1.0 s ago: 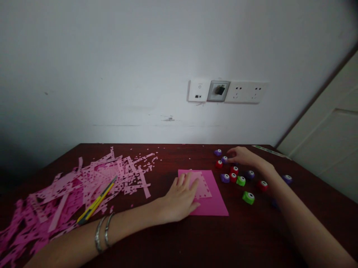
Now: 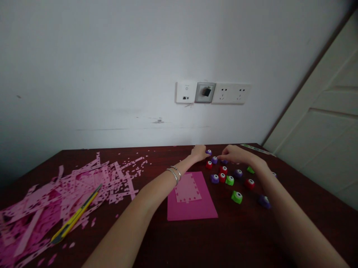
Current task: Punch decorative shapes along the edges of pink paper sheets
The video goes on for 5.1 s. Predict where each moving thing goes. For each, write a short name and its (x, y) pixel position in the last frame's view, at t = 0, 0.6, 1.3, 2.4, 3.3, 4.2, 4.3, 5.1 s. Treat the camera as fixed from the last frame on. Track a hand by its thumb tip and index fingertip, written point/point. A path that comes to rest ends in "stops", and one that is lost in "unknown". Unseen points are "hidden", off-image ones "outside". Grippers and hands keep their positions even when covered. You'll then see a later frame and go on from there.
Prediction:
light pink punched paper: (187, 188) (187, 188) (187, 189) (188, 198) (186, 194) (183, 190) stops
purple craft punch: (209, 153) (197, 153) (183, 167) (186, 174) stops
left hand: (210, 156)/(206, 154) (198, 157)/(196, 154) (183, 171)/(184, 167) (183, 175)/(181, 173) (176, 180)/(175, 181) (175, 178)/(173, 179) stops
right hand: (217, 158)/(225, 162) (209, 164)/(214, 167) (192, 179)/(191, 176) (194, 184)/(195, 184) (193, 180)/(193, 182) (191, 178)/(191, 178) stops

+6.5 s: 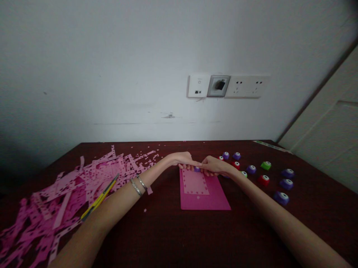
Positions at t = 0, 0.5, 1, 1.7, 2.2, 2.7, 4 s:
purple craft punch: (197, 168) (197, 168) (197, 168) (197, 167) (204, 158) (213, 158) (213, 158)
left hand: (203, 167)/(192, 171) (202, 168)/(192, 171) (201, 168)/(190, 169) (201, 199)/(197, 181) (200, 197)/(196, 181) unknown
right hand: (196, 167)/(205, 174) (193, 165)/(204, 175) (195, 166)/(206, 172) (200, 172)/(195, 166) (205, 161)/(202, 157) (214, 160)/(212, 158) (206, 177)/(198, 169)

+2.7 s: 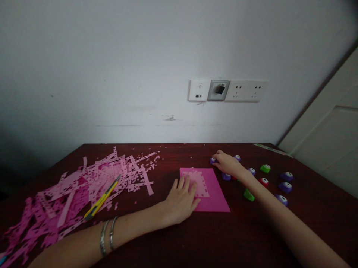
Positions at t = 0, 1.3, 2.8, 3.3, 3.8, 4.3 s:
light pink punched paper: hidden (196, 183) (196, 162) (198, 163) (198, 160) (199, 173)
right hand: (214, 163)/(212, 160) (206, 179)/(198, 171) (209, 163)/(206, 159) (209, 163)/(207, 161) (209, 161)/(208, 159) (210, 173)/(208, 171)

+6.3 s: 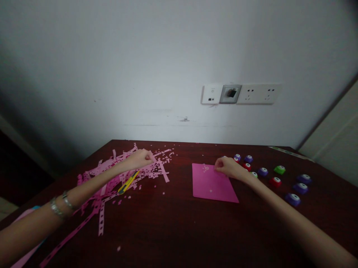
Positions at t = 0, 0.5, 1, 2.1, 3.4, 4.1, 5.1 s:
magenta paper sheet: (213, 182) (212, 182) (212, 182) (183, 155) (223, 193) (209, 197) (209, 197)
red craft punch: hidden hidden hidden hidden (235, 161) (235, 161) (231, 153)
left hand: (152, 161)/(150, 164) (199, 169)/(198, 164) (202, 171)/(196, 167) (164, 139)/(164, 137) (184, 159)/(181, 154) (188, 156)/(192, 155) (191, 157)/(194, 156)
right hand: (218, 169)/(217, 170) (219, 176)/(211, 164) (219, 178)/(212, 165) (190, 148)/(189, 148) (234, 187)/(231, 186) (236, 179)/(242, 188) (232, 157)/(230, 158)

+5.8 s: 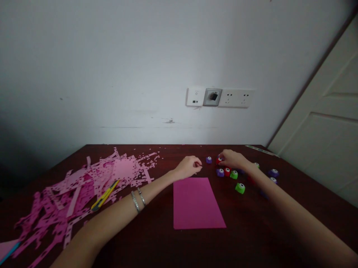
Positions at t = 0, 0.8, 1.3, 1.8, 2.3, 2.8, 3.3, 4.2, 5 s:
purple craft punch: (209, 159) (209, 159) (209, 159) (209, 159) (209, 156) (205, 152) (203, 157) stops
purple craft punch: (220, 173) (213, 163) (212, 171) stops
red craft punch: hidden hidden hidden hidden (229, 165) (229, 157) (230, 157) (232, 163) (232, 163)
red craft punch: (227, 172) (228, 170) (232, 161) (226, 171) stops
green craft punch: (240, 188) (240, 188) (240, 188) (240, 188) (240, 188) (240, 188) (240, 188) (240, 188) (238, 175)
left hand: (202, 168)/(202, 168) (210, 161)/(214, 163) (213, 173)/(215, 172) (213, 165)/(211, 158) (210, 155)/(209, 157) (206, 152)/(206, 153) (205, 159)/(204, 157) (236, 178)/(238, 176) (235, 175)/(241, 170)
right hand: (219, 163)/(220, 160) (228, 172)/(226, 170) (237, 162)/(229, 162) (226, 171)/(227, 173) (230, 164)/(227, 162) (234, 157)/(229, 160) (232, 158)/(231, 160) (249, 174)/(245, 174) (250, 178)/(246, 173)

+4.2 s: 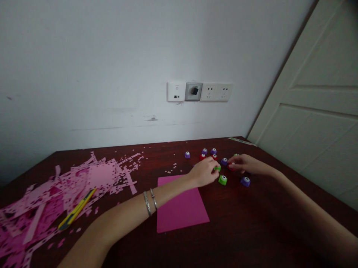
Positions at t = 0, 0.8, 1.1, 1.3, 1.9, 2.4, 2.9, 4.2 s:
purple craft punch: (246, 181) (246, 181) (246, 181) (244, 180) (238, 182) stops
green craft punch: (223, 180) (219, 168) (214, 179) stops
left hand: (218, 172)/(220, 170) (216, 169)/(222, 163) (214, 181)/(220, 178) (215, 185)/(222, 180) (218, 169)/(218, 166) (218, 166)/(218, 163) (223, 173)/(222, 169) (206, 148)/(209, 144)
right hand: (230, 166)/(227, 166) (231, 170)/(228, 165) (239, 179)/(241, 174) (242, 183)/(241, 179) (238, 186)/(232, 178) (252, 158)/(249, 154) (235, 158)/(234, 154) (229, 157)/(235, 157)

